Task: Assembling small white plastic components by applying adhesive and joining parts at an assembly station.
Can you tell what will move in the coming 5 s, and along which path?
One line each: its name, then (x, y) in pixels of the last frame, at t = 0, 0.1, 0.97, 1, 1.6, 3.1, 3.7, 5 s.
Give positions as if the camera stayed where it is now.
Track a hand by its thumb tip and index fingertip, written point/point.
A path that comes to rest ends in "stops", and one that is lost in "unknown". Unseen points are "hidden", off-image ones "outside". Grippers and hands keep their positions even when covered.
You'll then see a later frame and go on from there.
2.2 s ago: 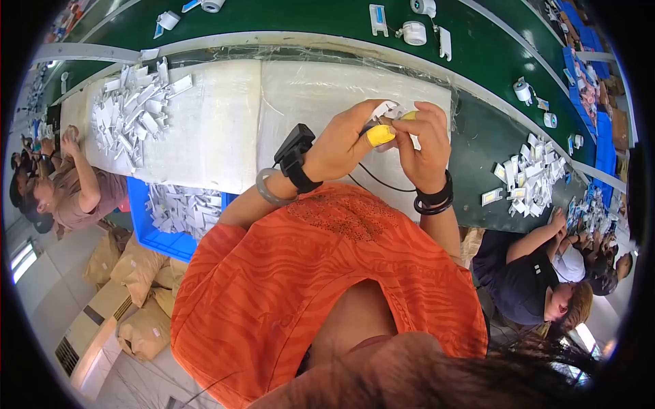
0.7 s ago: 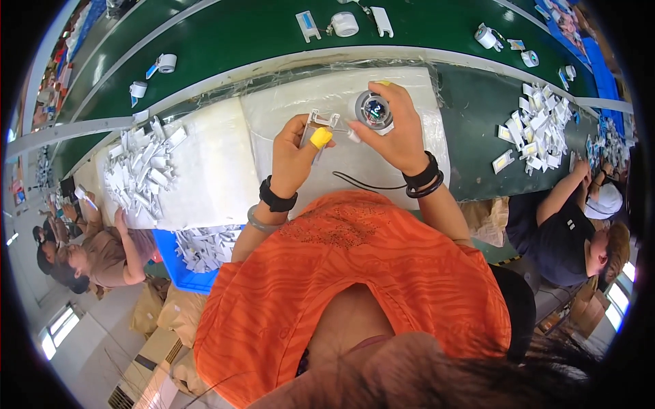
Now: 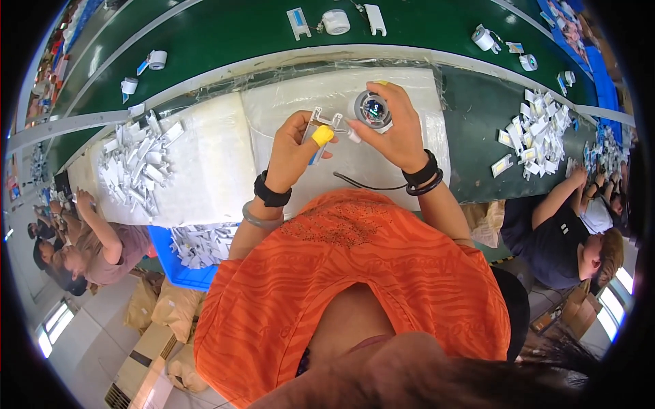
white round fan head with wired handle: (358, 117) (353, 112) (194, 34) (189, 32) (137, 81) stops
white round fan head with wired handle: (324, 22) (324, 22) (324, 22) (223, 6) (255, 11) (291, 189) (301, 181) (301, 177)
left hand: (326, 131)/(325, 120) (326, 131)/(324, 121) (230, 48)/(217, 47) (229, 47)/(211, 46) (296, 65)/(277, 37) (325, 118)/(338, 102) (330, 142)/(346, 113) (347, 144)/(353, 119)
right hand: (354, 124)/(372, 87) (352, 122)/(369, 84) (289, 30)/(291, 17) (291, 27)/(291, 17) (305, 39)/(309, 37) (370, 125)/(367, 114) (359, 139)/(357, 132) (362, 138)/(361, 133)

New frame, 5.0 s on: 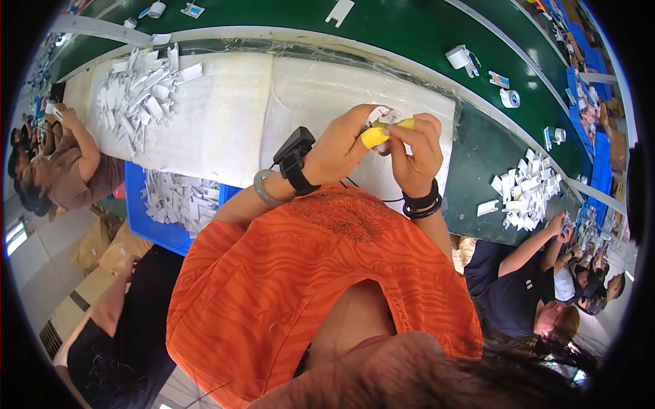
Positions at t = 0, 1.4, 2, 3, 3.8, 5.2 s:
white round fan head with wired handle: (382, 127) (432, 119) (423, 102) outside outside outside
white round fan head with wired handle: (340, 11) (340, 11) (340, 11) (340, 11) outside (365, 134)
left hand: (374, 133)/(386, 114) (356, 119)/(357, 110) (357, 118)/(359, 110) (312, 22)/(310, 15) (301, 19)/(318, 27) (342, 125)/(355, 110)
right hand: (387, 134)/(391, 128) (382, 120)/(397, 104) (381, 119)/(395, 102) (354, 24)/(368, 21) (339, 65)/(345, 33) (368, 139)/(369, 130)

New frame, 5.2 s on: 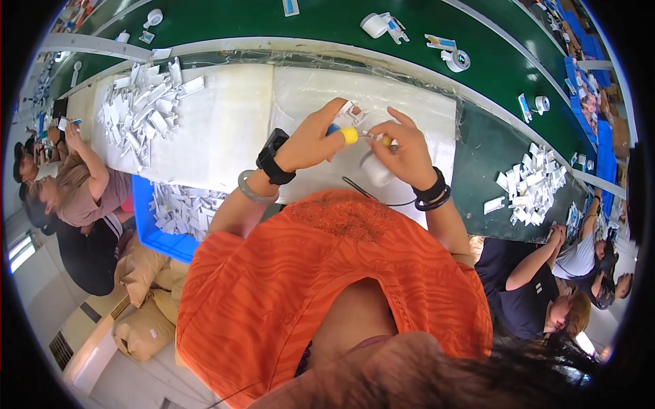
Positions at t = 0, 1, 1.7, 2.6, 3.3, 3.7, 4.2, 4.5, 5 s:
white round fan head with wired handle: (365, 143) (371, 120) (374, 127) (375, 128) (383, 124) (382, 121) stops
left hand: (344, 133)/(355, 118) (355, 130)/(371, 113) (359, 141)/(377, 119) (370, 140)/(377, 120) (374, 135)/(382, 125) (354, 129)/(352, 122) stops
right hand: (370, 145)/(371, 137) (378, 140)/(382, 131) (382, 140)/(384, 131) (383, 139)/(385, 132) (399, 119)/(396, 100) (380, 126)/(399, 106) (374, 129)/(394, 109) stops

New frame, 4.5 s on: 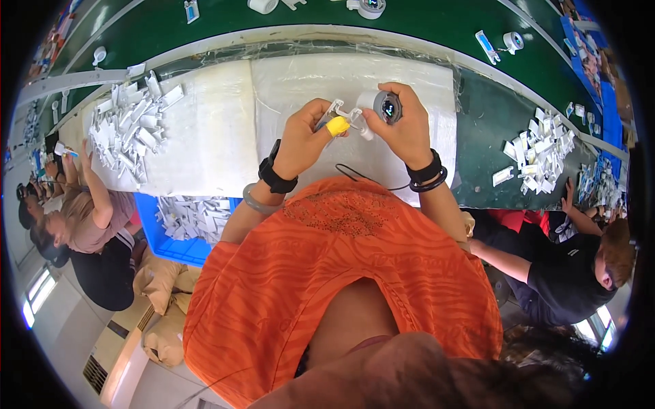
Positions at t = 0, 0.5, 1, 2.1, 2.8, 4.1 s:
white round fan head with wired handle: (365, 111) (364, 105) (363, 97) (362, 90) (368, 59) (293, 2)
white round fan head with wired handle: (268, 4) (268, 4) (268, 4) (268, 4) (268, 4) (212, 14)
left hand: (341, 122)/(340, 114) (338, 117)/(339, 111) (338, 115)/(339, 110) (337, 112)/(339, 105) (299, 55)/(308, 49) (233, 43)/(242, 44)
right hand: (364, 114)/(384, 89) (363, 111)/(382, 87) (363, 107)/(381, 85) (362, 105)/(379, 83) (384, 55)/(382, 54) (332, 69)/(327, 57)

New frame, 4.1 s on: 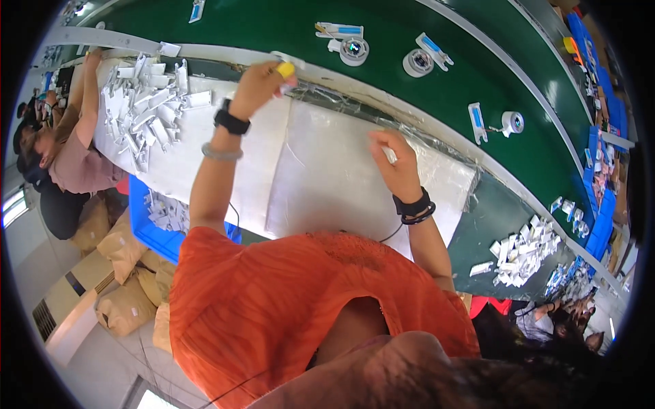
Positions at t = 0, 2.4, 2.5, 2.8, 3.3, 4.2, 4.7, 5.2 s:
white round fan head with wired handle: (286, 70) (385, 260) (385, 260) (383, 260) (382, 254) (397, 224) (393, 216) (385, 195)
left hand: (283, 75)/(291, 78) (372, 223)/(394, 204) (372, 223)/(394, 204) (380, 228)/(393, 207) (377, 218)/(389, 204) (363, 202)/(362, 191) (357, 200)/(359, 188) (348, 182)/(352, 174)
right hand: (373, 148)/(373, 133) (390, 221)/(395, 220) (390, 221)/(395, 219) (389, 220)/(395, 218) (388, 219)/(393, 218) (387, 203)/(413, 176) (386, 201)/(411, 175) (381, 184)/(405, 158)

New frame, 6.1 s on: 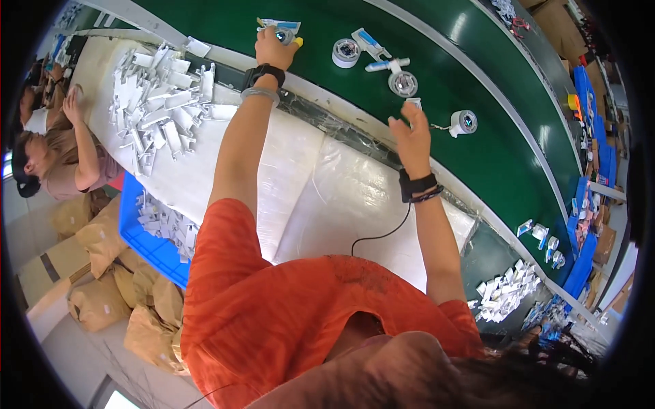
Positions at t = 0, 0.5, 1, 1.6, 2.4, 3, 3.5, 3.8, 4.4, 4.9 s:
white round fan head with wired handle: (281, 33) (380, 245) (411, 328) (396, 298) (419, 306) (426, 314) (426, 318) (424, 315) (427, 315) (437, 302)
left hand: (299, 43)/(274, 29) (364, 234)/(383, 193) (374, 236)/(400, 208) (377, 247)/(384, 236) (391, 244)/(404, 235) (389, 260)/(409, 247) (400, 267)/(410, 248) (399, 263)/(408, 244) (403, 258)/(411, 249) (402, 256)/(405, 244)
right hand: (391, 121)/(403, 106) (387, 184)/(368, 192) (406, 254)/(390, 264) (388, 257)/(392, 254) (408, 257)/(415, 258) (406, 259)/(412, 260) (408, 259)/(413, 260) (408, 260)/(413, 261) (407, 260)/(414, 260) (416, 243)/(425, 226)

